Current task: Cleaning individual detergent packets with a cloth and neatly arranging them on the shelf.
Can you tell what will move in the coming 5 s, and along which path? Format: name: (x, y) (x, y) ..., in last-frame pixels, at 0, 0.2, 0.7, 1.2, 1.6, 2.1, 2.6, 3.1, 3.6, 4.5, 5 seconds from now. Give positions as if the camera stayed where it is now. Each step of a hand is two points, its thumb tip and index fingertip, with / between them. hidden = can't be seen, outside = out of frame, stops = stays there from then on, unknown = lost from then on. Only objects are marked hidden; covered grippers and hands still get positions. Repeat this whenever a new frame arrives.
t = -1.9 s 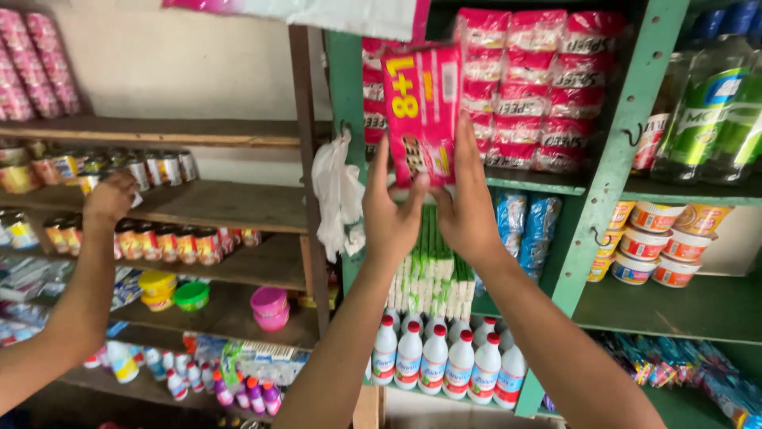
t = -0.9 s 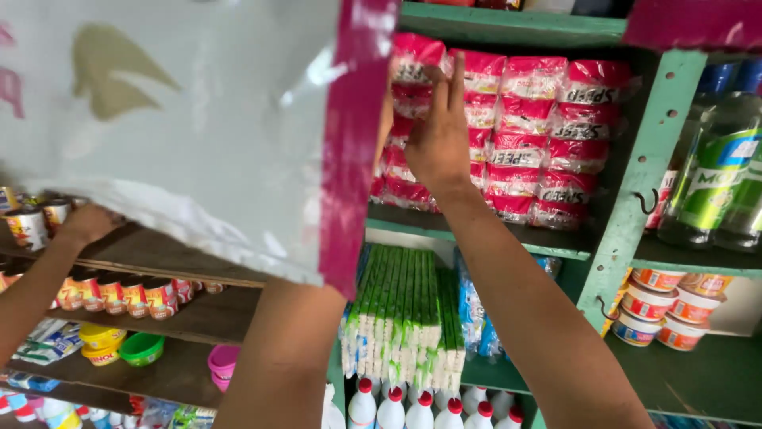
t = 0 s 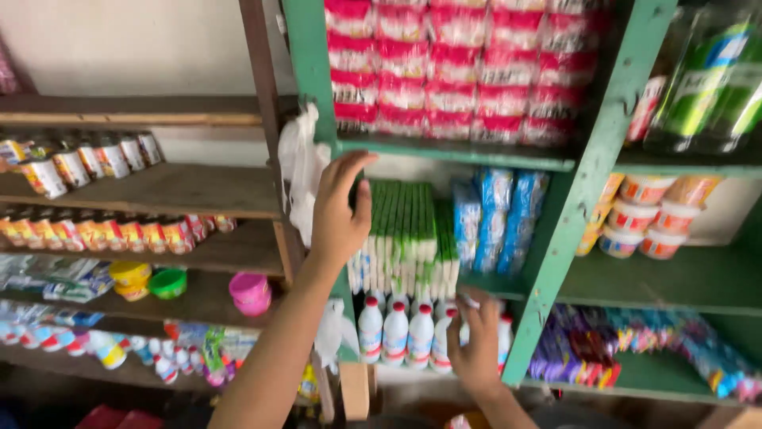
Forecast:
pink Speed detergent pack: (460, 423) (460, 423) (460, 423) (461, 417) (465, 407) outside outside outside outside outside outside
left hand: (362, 176)/(369, 147) (352, 280)/(360, 263) outside outside outside outside outside outside outside outside outside
right hand: (458, 320)/(454, 300) outside/(443, 414) outside outside outside/(483, 426) outside outside outside outside outside outside

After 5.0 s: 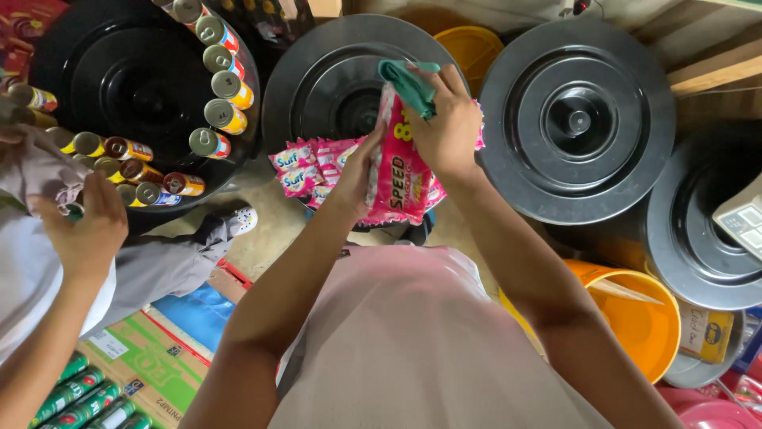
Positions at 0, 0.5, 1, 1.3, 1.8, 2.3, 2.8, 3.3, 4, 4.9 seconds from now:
pink Speed detergent pack: (402, 153) (398, 128) (395, 126) (383, 100) (378, 96) (397, 92) (391, 116) (386, 113) (380, 121) (363, 95)
green cleaning cloth: (411, 86) (421, 65) (424, 67) (385, 152) (394, 133) (410, 110) (410, 73) (426, 44) (404, 74) (356, 132)
left hand: (380, 123)/(410, 120) (369, 98)/(398, 94) (363, 92)/(397, 89) (347, 77)/(398, 81) (343, 74)/(395, 72) (355, 72)/(406, 79) (363, 83)/(413, 90) (365, 105)/(395, 101) (350, 100)/(387, 99) (315, 70)/(383, 55)
right hand: (407, 102)/(409, 65) (413, 90)/(418, 53) (410, 92)/(418, 60) (402, 175)/(382, 141) (391, 153)/(389, 121) (398, 143)/(399, 109) (391, 96)/(389, 64) (404, 59)/(412, 33) (395, 100)/(397, 63) (364, 153)/(363, 113)

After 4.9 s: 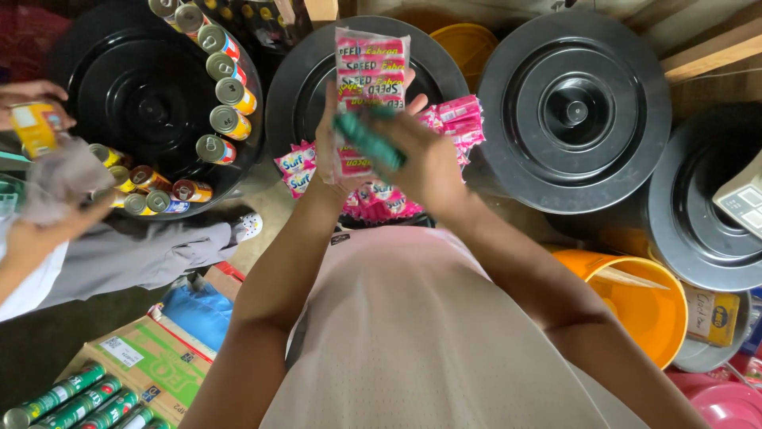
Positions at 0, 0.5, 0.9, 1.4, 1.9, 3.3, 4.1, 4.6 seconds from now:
pink Speed detergent pack: (370, 102) (353, 98) (375, 99) (369, 70) (373, 69) (371, 139) (398, 62) (423, 36)
green cleaning cloth: (370, 136) (400, 157) (440, 90) (427, 126) (400, 123) (385, 102) (418, 161) (418, 161)
left hand: (324, 81)/(388, 63) (323, 73)/(380, 40) (344, 72)/(378, 46) (327, 49)/(378, 34) (334, 54)/(388, 43) (374, 119)/(387, 79) (367, 32)/(359, 6) (410, 134)/(362, 26)
right hand: (373, 157)/(372, 119) (379, 171)/(390, 144) (414, 98)/(425, 74) (409, 135)/(422, 104) (398, 136)/(396, 105) (402, 129)/(388, 116) (420, 126)/(440, 57) (443, 96)/(469, 23)

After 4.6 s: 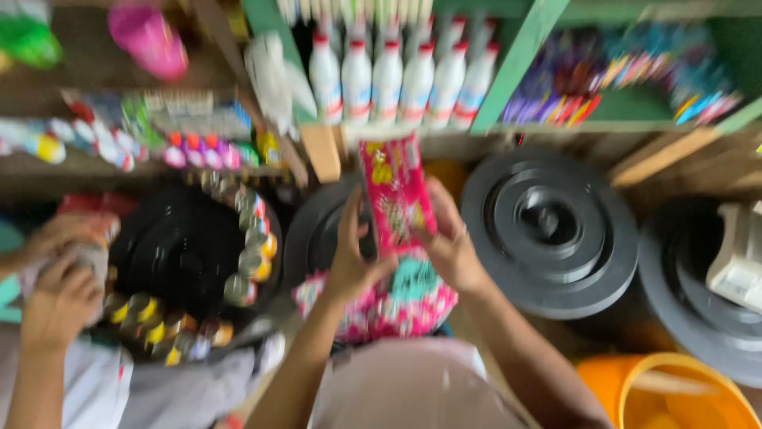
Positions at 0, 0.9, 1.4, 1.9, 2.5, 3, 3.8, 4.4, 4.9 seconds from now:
pink Speed detergent pack: (396, 193) outside hidden hidden hidden hidden hidden hidden hidden
left hand: (398, 259)/(355, 192) (384, 26)/outside unknown
right hand: (417, 229)/(427, 181) (379, 40)/outside unknown

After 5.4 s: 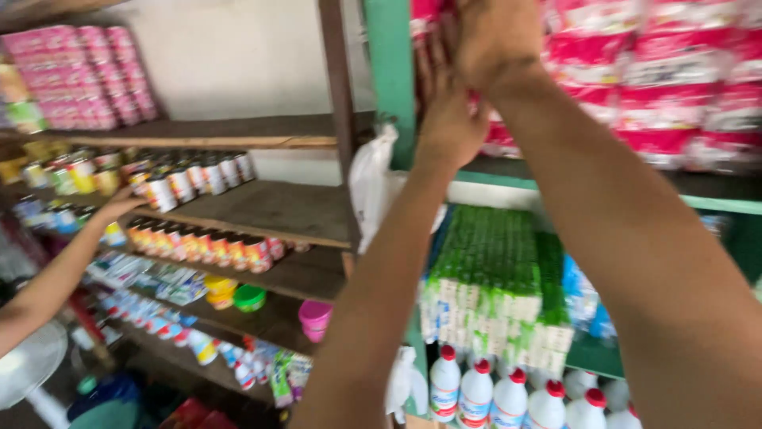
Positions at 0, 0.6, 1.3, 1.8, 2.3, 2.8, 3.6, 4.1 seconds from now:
pink Speed detergent pack: (426, 10) outside hidden hidden hidden hidden hidden hidden
left hand: (490, 94)/(459, 43) outside/(475, 387) outside outside outside outside outside outside
right hand: (455, 43)/(464, 6) outside outside outside outside outside outside outside

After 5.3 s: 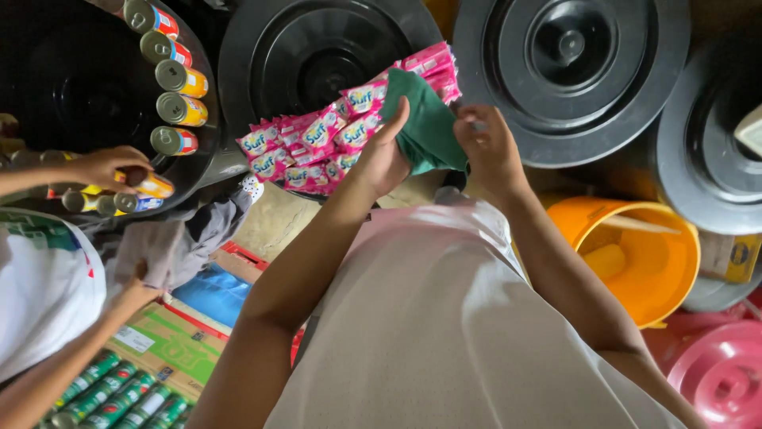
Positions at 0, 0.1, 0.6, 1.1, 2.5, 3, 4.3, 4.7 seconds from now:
green cleaning cloth: (423, 122) (425, 105) (539, 81) (508, 53) (579, 69) (543, 100) (573, 75) (623, 48)
left hand: (397, 95)/(437, 89) (416, 90)/(449, 91) (538, 75)/(544, 76) (505, 27)/(538, 23) (503, 79)/(508, 36) (502, 85)/(501, 48) (540, 30)/(538, 22) outside
right hand: (457, 125)/(461, 106) (469, 121)/(488, 86) (603, 52)/(585, 44) (578, 47)/(613, 17) (715, 64)/(705, 57) (614, 98)/(626, 96) (677, 70)/(678, 70) outside

